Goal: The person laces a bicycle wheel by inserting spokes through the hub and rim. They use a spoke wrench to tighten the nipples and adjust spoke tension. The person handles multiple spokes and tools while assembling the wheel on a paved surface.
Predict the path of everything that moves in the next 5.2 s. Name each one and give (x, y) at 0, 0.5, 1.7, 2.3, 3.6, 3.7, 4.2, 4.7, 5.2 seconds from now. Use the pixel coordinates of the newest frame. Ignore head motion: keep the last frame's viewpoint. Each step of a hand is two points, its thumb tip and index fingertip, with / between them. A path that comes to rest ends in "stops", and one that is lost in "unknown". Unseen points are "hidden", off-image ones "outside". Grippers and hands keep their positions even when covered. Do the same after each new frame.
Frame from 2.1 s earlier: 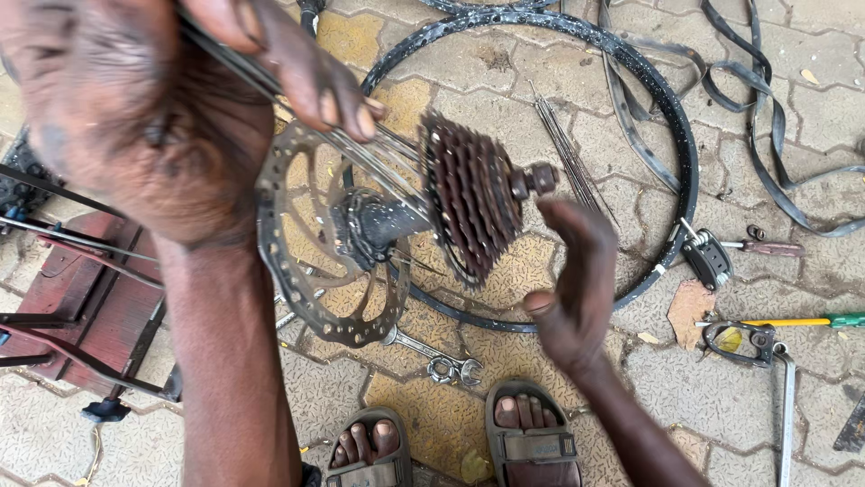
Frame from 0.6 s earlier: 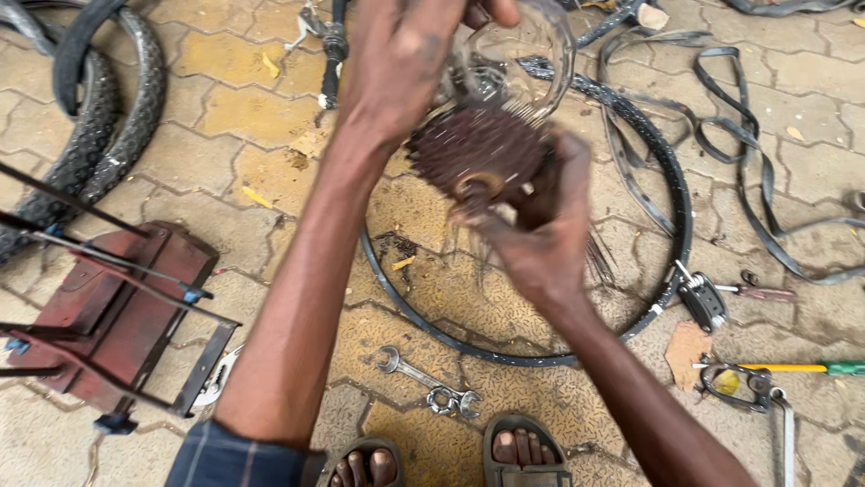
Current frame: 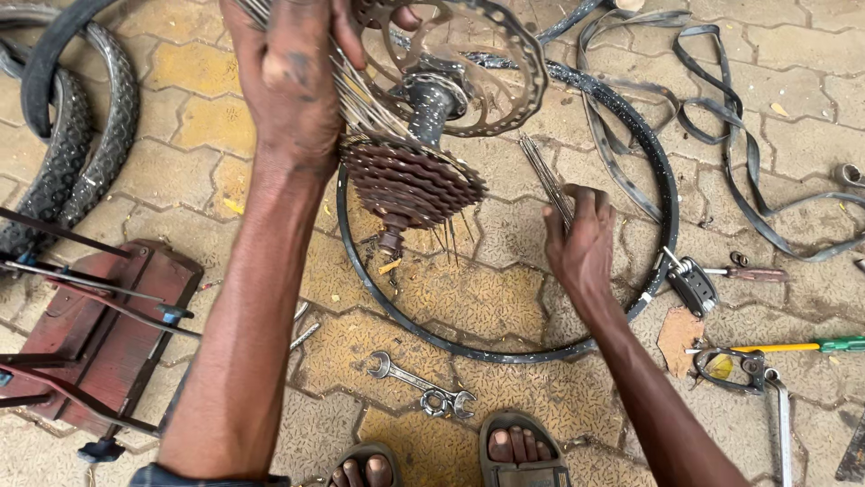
bicycle hub with sprockets, brake rotor and spokes: (427, 122) (409, 104) (410, 74) (408, 81) (404, 86) (407, 85) (413, 91) (424, 86) (415, 80)
bunch of loose spokes: (557, 196) (551, 218) (564, 189) stops
single metal spoke: hidden hidden (492, 210) (478, 198) (462, 196) (463, 194) (469, 173) (440, 171) hidden
left hand: outside outside outside outside/(266, 5) outside outside outside/(284, 3) outside outside
right hand: (549, 205)/(566, 190) (565, 227)/(561, 227) (513, 244)/(506, 241) (494, 236)/(487, 227) (476, 226)/(464, 215) (477, 225)/(466, 214) (492, 203)/(478, 194) (456, 200)/(454, 185) (581, 238)/(577, 234)

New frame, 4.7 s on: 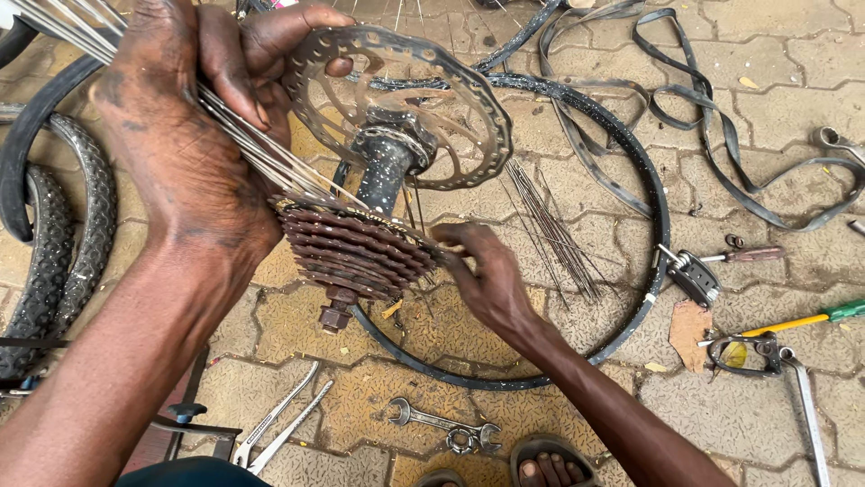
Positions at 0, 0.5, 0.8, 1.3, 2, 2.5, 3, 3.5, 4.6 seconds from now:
bicycle hub with sprockets, brake rotor and spokes: (380, 183) (368, 184) (365, 178) (368, 180) (368, 186) (362, 187) (365, 188) (375, 195) (365, 195)
single metal spoke: hidden hidden (577, 240) (472, 258) (449, 250) (477, 257) (445, 235) (414, 216) hidden
left hand: outside/(228, 105) outside/(220, 116) outside/(216, 107) outside/(220, 122) (137, 24)/(233, 130) (140, 35)/(231, 135) (135, 24)/(229, 120) (147, 10)/(243, 129) (156, 57)/(239, 135)
right hand: (444, 249)/(438, 235) (579, 250)/(574, 246) (583, 243)/(579, 236) (488, 283)/(483, 271) (472, 284)/(468, 269) (505, 283)/(496, 264) (466, 262)/(461, 249) (419, 243)/(415, 203) (498, 267)/(503, 259)

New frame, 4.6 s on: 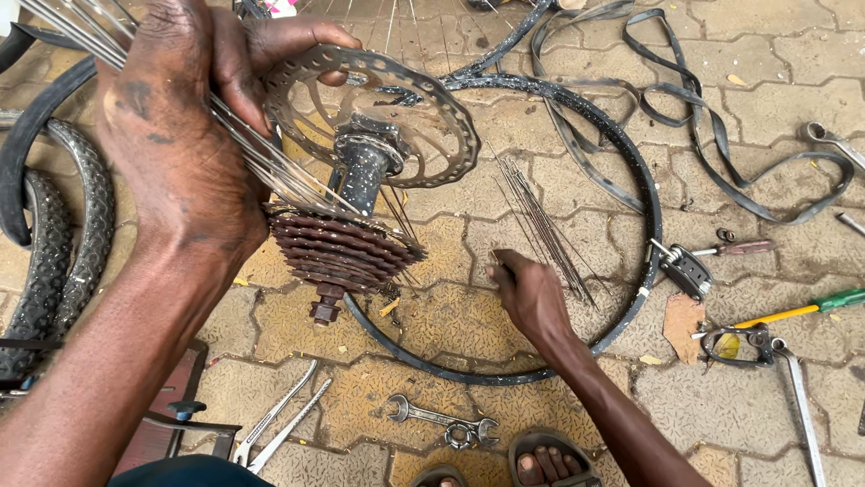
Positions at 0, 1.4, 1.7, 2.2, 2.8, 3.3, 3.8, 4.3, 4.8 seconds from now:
bicycle hub with sprockets, brake rotor and spokes: (359, 185) (363, 186) (363, 181) (368, 190) stops
single metal spoke: hidden hidden (564, 237) (471, 270) (441, 249) (429, 228) (411, 221) (414, 208) hidden
left hand: (156, 44)/(236, 125) (162, 11)/(241, 122) (163, 11)/(245, 119) (174, 14)/(251, 119) (170, 12)/(252, 119) (179, 3)/(253, 123) (166, 5)/(250, 116) (179, 11)/(259, 119) (164, 6)/(258, 122)
right hand: (491, 264)/(496, 256) (569, 240)/(578, 241) (574, 245)/(570, 237) (493, 290)/(481, 281) (472, 276)/(454, 267) (449, 249)/(445, 244) (434, 251)/(428, 215) (417, 221)/(420, 213) (445, 228)/(448, 226)

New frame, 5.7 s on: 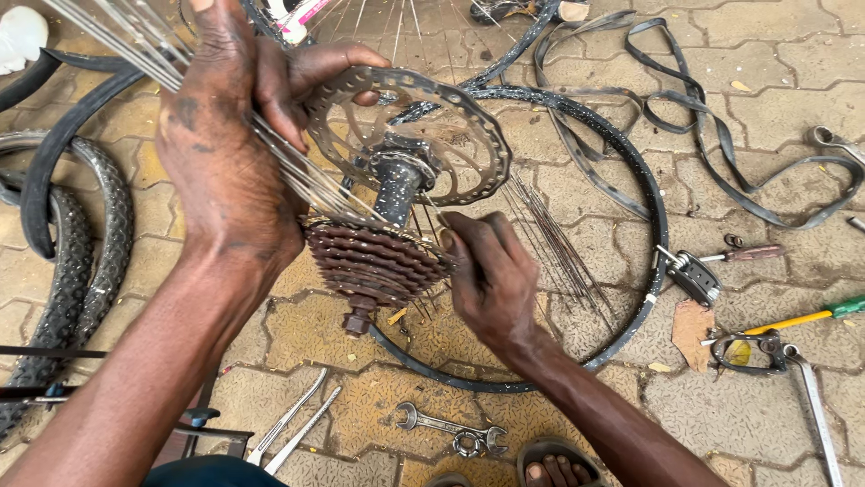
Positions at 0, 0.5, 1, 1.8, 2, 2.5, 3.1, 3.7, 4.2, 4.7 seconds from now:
bicycle hub with sprockets, brake rotor and spokes: (395, 199) (394, 194) (403, 199) (382, 205) (381, 208) (388, 210) (402, 201) (318, 194) (317, 204) (266, 178)
bunch of loose spokes: (558, 243) (558, 243) (558, 243) (558, 243) (558, 243) (558, 243) (558, 243) (558, 243) (558, 243) (530, 242)
left hand: (182, 10)/(269, 141) (188, 11)/(267, 138) outside/(276, 141) (160, 13)/(249, 144) (167, 13)/(246, 143) (174, 19)/(262, 145) (212, 11)/(275, 112) (176, 141)/(195, 154) (165, 119)/(194, 139) (37, 117)/(109, 141)
right hand: (454, 233)/(448, 219) (445, 221)/(427, 209) (467, 236)/(444, 221) (451, 237)/(442, 257) (451, 246)/(442, 263) (443, 245)/(428, 258) (420, 289)/(409, 282) (495, 311)/(486, 313) (489, 317)/(480, 312) (542, 244)/(544, 237)

